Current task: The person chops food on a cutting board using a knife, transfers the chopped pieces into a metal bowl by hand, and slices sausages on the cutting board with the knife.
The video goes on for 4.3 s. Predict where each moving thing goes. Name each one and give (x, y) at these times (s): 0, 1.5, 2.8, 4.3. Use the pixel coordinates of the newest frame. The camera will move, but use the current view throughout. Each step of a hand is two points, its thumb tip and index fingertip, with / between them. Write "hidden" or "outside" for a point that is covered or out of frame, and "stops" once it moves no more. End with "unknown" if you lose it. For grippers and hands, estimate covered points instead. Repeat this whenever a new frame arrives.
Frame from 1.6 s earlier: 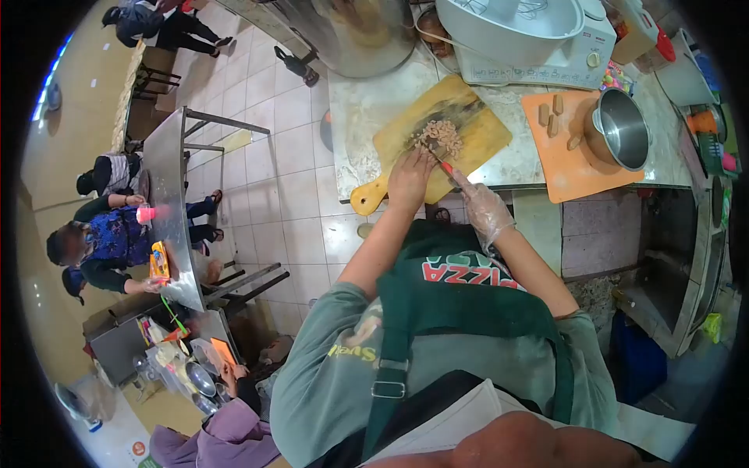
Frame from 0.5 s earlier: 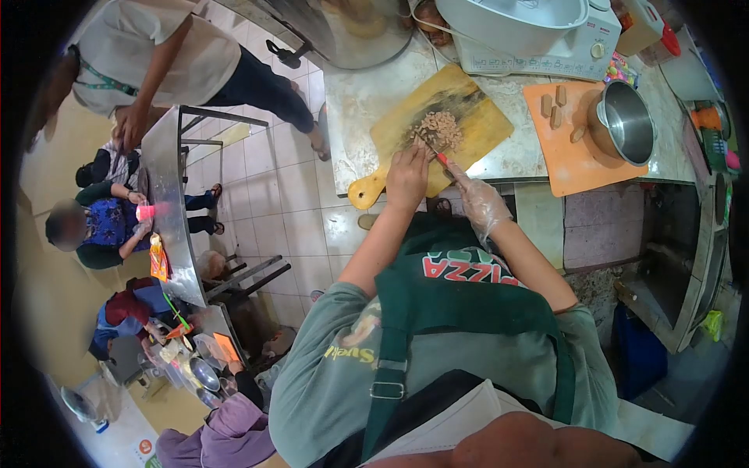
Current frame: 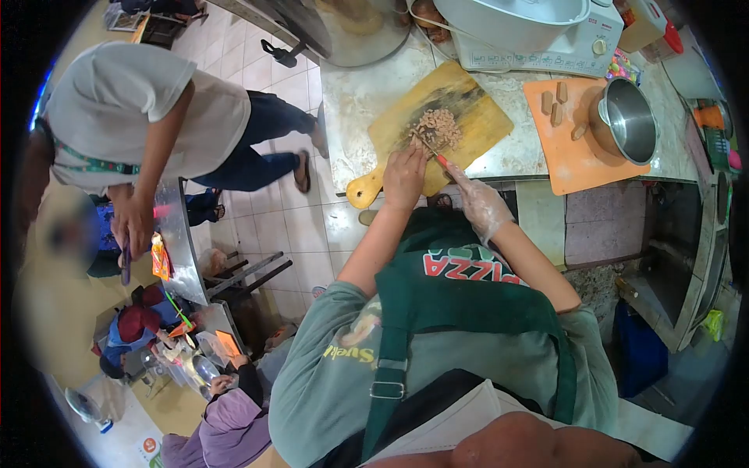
red-handled knife: (441, 159) (456, 174) (445, 172) (450, 181)
right hand: (464, 190)/(451, 163) (477, 201)/(464, 176) (466, 200)/(455, 173) (470, 209)/(458, 182)

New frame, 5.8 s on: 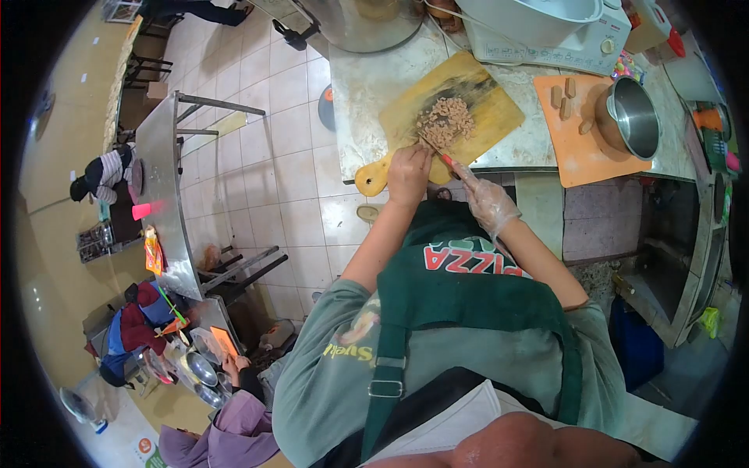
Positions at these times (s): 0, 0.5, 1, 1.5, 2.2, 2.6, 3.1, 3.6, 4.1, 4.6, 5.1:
red-handled knife: (447, 158) (465, 176) (443, 159) (454, 168) (459, 178) (460, 172) (449, 170) (453, 173) (461, 180) (453, 170) (451, 170)
right hand: (470, 191)/(456, 159) (483, 205)/(475, 178) (466, 189)/(455, 162) (475, 199)/(464, 174) (479, 209)/(469, 181) (479, 204)/(471, 177) (470, 198)/(458, 170) (474, 203)/(462, 176) (479, 209)/(469, 182) (475, 201)/(464, 175) (469, 200)/(459, 170)

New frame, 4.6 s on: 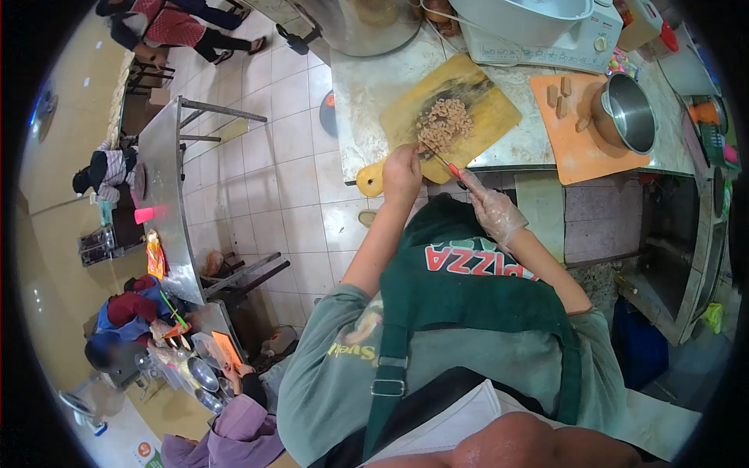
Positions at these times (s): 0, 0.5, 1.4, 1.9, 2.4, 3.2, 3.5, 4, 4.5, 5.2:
left hand: (416, 154)/(417, 148) (418, 156)/(412, 149) (416, 156)/(413, 151) (411, 156)/(404, 151) (413, 153)/(406, 147) (418, 139)/(419, 133) (422, 142)/(423, 136) (416, 139)/(413, 134) (428, 135)/(426, 129) (420, 133)/(418, 127)

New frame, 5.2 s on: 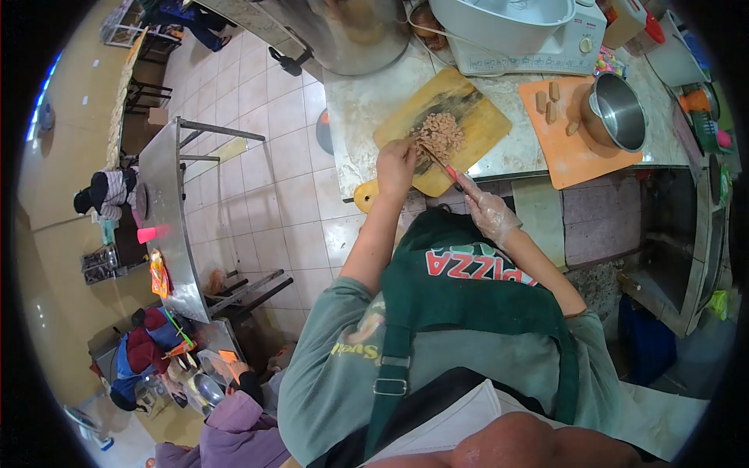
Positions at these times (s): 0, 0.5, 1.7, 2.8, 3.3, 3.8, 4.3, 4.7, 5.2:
red-handled knife: (451, 172) (435, 164) (449, 178) (453, 176) (469, 169) (537, 146) (544, 123) (548, 129) (548, 129)
left hand: (413, 148)/(411, 142) (408, 152)/(403, 151) (408, 153)/(402, 153) (411, 151)/(409, 144) (444, 168)/(441, 150) (426, 145)/(428, 137) (399, 149)/(398, 132) (353, 189)/(349, 202) (365, 195)/(375, 194)
right hand: (470, 201)/(458, 175) (455, 191)/(444, 166) (471, 207)/(459, 179) (475, 201)/(461, 174) (491, 193)/(478, 173) (545, 175)/(547, 152) (561, 153)/(559, 133) (534, 170)/(532, 167) (554, 156)/(550, 153)

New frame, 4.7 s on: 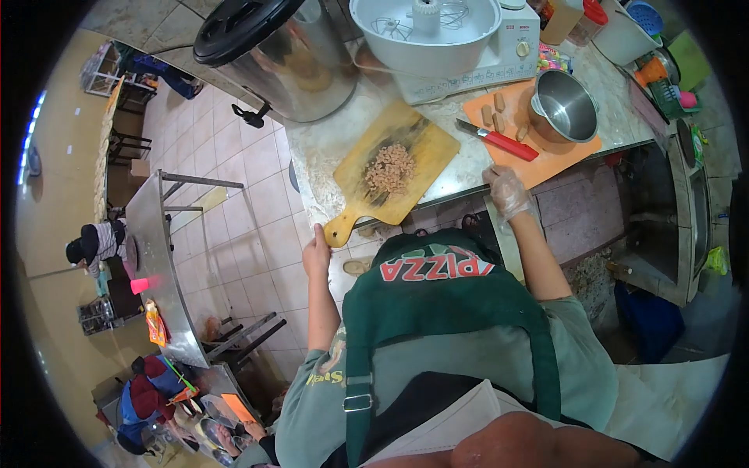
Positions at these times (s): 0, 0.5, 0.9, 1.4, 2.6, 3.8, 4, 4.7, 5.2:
wooden cutting board: (396, 163) (396, 165) (403, 164) (440, 169) (540, 83) (544, 83) (545, 81) (519, 81) (403, 159)
chopped sausage pieces: (389, 170) (389, 170) (398, 169) (442, 169) (559, 88) (578, 122) (585, 119) (582, 118) (560, 121)
left hand: (322, 227)/(320, 240) (333, 232)/(343, 230) (338, 241)/(348, 229) (367, 279)/(370, 257) (511, 136)/(505, 128) (523, 143)/(510, 135) (525, 142)/(513, 133) (460, 174)/(458, 157) (349, 299)/(347, 279)
right hand: (488, 182)/(486, 179) (504, 165)/(500, 163) (559, 110)/(555, 93) (480, 135)/(458, 120) (565, 80)/(555, 64) (569, 105)/(561, 94) (578, 85)/(572, 74) (592, 94)/(584, 85) (580, 103)/(576, 87)

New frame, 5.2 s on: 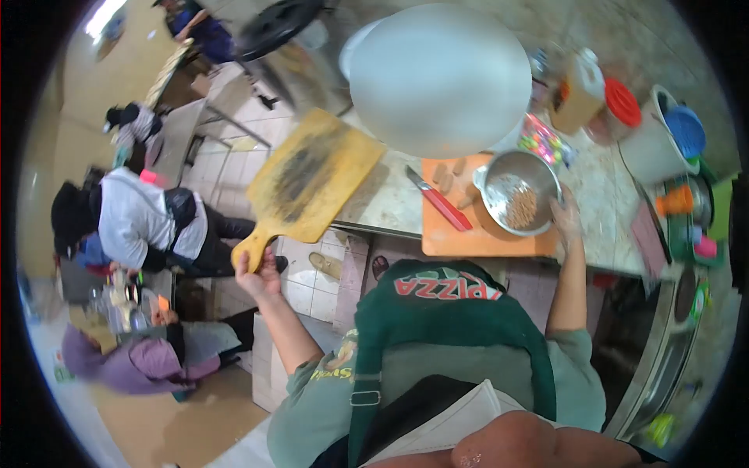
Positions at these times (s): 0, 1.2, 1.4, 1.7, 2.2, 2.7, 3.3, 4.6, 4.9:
wooden cutting board: (311, 175) (363, 159) stops
metal bowl: (520, 193) (257, 266) (240, 288) (229, 285) (207, 224) (209, 214) (211, 209) (214, 215) (215, 226)
chopped sausage pieces: (522, 208) (250, 269) (233, 285) (225, 276) (203, 213) (205, 203) (208, 198) (211, 206) (212, 216)
left hand: (240, 253)/(249, 241) (208, 304)/(222, 286) (223, 312)/(226, 301) (227, 313)/(221, 304) (195, 246)/(193, 236) (195, 233)/(196, 225) (196, 226)/(198, 220) (196, 227)/(200, 222) (201, 244)/(200, 236)
right hand: (553, 198)/(558, 181) (259, 234)/(253, 223) (220, 264)/(218, 256) (202, 264)/(200, 256) (194, 200)/(193, 196) (195, 189)/(198, 185) (197, 183)/(202, 181) (201, 189)/(207, 188) (199, 199)/(204, 198)

